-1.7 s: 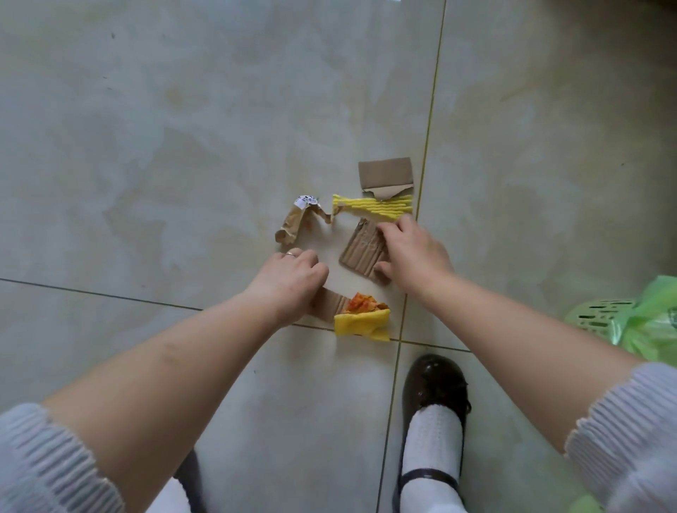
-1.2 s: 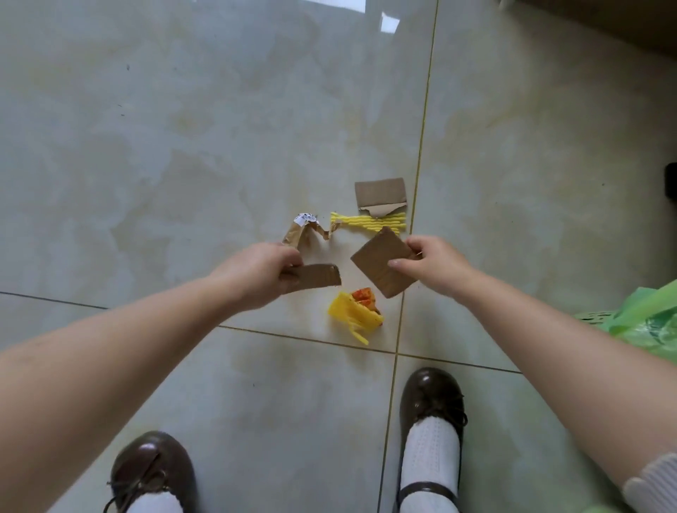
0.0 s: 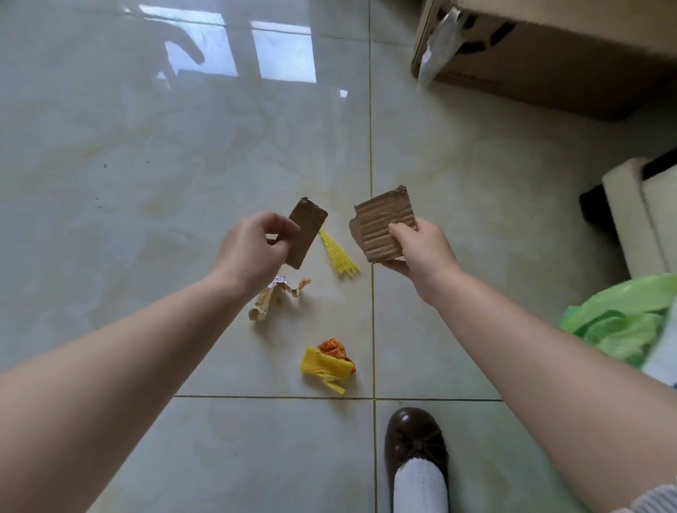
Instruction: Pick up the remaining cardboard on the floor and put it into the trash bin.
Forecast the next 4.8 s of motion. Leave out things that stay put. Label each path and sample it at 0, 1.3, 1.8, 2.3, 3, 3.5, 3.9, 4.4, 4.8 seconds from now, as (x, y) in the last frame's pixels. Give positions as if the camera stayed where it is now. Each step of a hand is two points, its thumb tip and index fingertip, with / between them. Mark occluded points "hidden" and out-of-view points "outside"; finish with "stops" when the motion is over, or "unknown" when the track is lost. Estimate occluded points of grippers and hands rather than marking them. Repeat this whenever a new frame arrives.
narrow cardboard strip: (303, 232) outside outside hidden hidden hidden hidden hidden hidden
square corrugated cardboard piece: (386, 224) outside outside hidden hidden hidden hidden hidden hidden
yellow and orange wrapper: (329, 364) (329, 364) (329, 364) (329, 364) (329, 364) (339, 367) (328, 347) (277, 300) (307, 303)
crumpled brown tape scrap with white label: (275, 295) (275, 295) (275, 295) (275, 295) (275, 295) (275, 295) (275, 295) (285, 289) (330, 299)
yellow foam net: (340, 256) (340, 256) (340, 256) (340, 256) (340, 256) (340, 256) (327, 249) (330, 250) (407, 281)
left hand: (289, 236)/(302, 229) outside outside (345, 334)/(352, 285) (312, 356)/(312, 334) (329, 365)/(345, 324) (325, 341)/(326, 330) (263, 299)/(268, 286) (294, 304)/(303, 290)
right hand: (390, 228)/(378, 228) outside outside (587, 508)/(564, 411) (357, 366)/(353, 336) (352, 344)/(348, 317) (336, 281)/(330, 259) (342, 269)/(336, 265) (402, 304)/(399, 295)

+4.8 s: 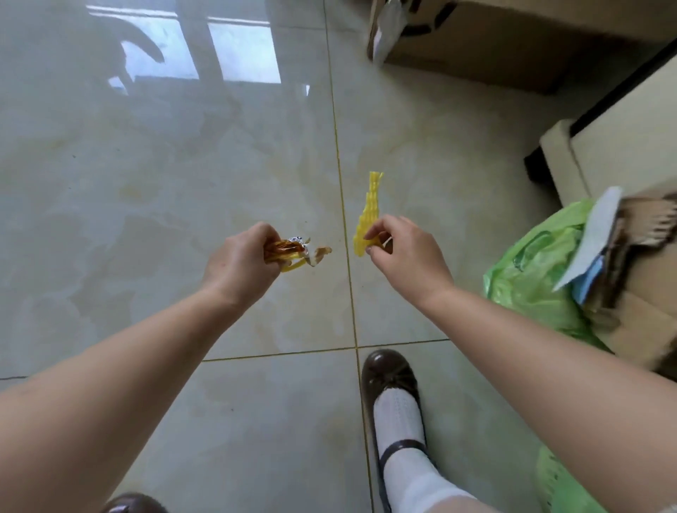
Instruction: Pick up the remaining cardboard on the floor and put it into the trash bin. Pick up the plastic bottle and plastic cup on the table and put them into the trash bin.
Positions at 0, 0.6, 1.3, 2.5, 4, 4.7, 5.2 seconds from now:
yellow and orange wrapper: (285, 253) outside outside outside stops
yellow foam net: (368, 216) outside outside hidden hidden hidden hidden
left hand: (273, 256)/(280, 243) outside outside unknown
right hand: (369, 244)/(366, 238) outside outside unknown

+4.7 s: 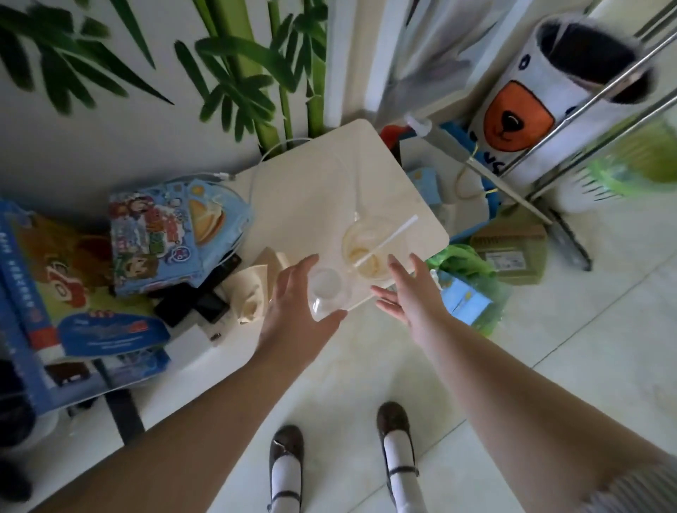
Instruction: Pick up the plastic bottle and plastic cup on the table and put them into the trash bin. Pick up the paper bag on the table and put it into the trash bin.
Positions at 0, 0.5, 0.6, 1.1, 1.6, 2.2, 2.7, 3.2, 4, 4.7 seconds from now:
clear plastic bottle with white cap: (326, 291) (305, 362) (275, 413) outside hidden outside outside outside outside outside
clear plastic cup with straw: (373, 251) (377, 297) (361, 350) outside hidden outside outside outside stops
left hand: (344, 307)/(315, 248) (335, 370)/(275, 325) (312, 420)/(238, 381) outside unknown
right hand: (388, 258)/(406, 253) (405, 303)/(400, 278) (394, 346)/(385, 313) outside unknown

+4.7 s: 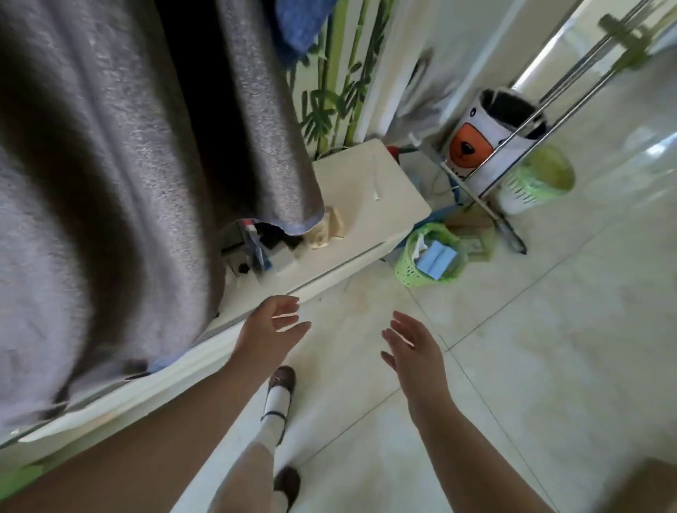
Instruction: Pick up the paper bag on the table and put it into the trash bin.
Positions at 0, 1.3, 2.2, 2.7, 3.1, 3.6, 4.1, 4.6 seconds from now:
small folded brown paper bag: (317, 233) (318, 227) (246, 364) outside outside outside outside outside
small open brown paper bag: (334, 223) (332, 226) (299, 318) outside outside outside outside outside
left hand: (309, 323)/(301, 303) (328, 241)/(308, 219) (273, 367)/(269, 372) outside unknown
right hand: (388, 332)/(390, 312) (334, 219)/(340, 215) (309, 312)/(322, 314) outside outside outside outside outside

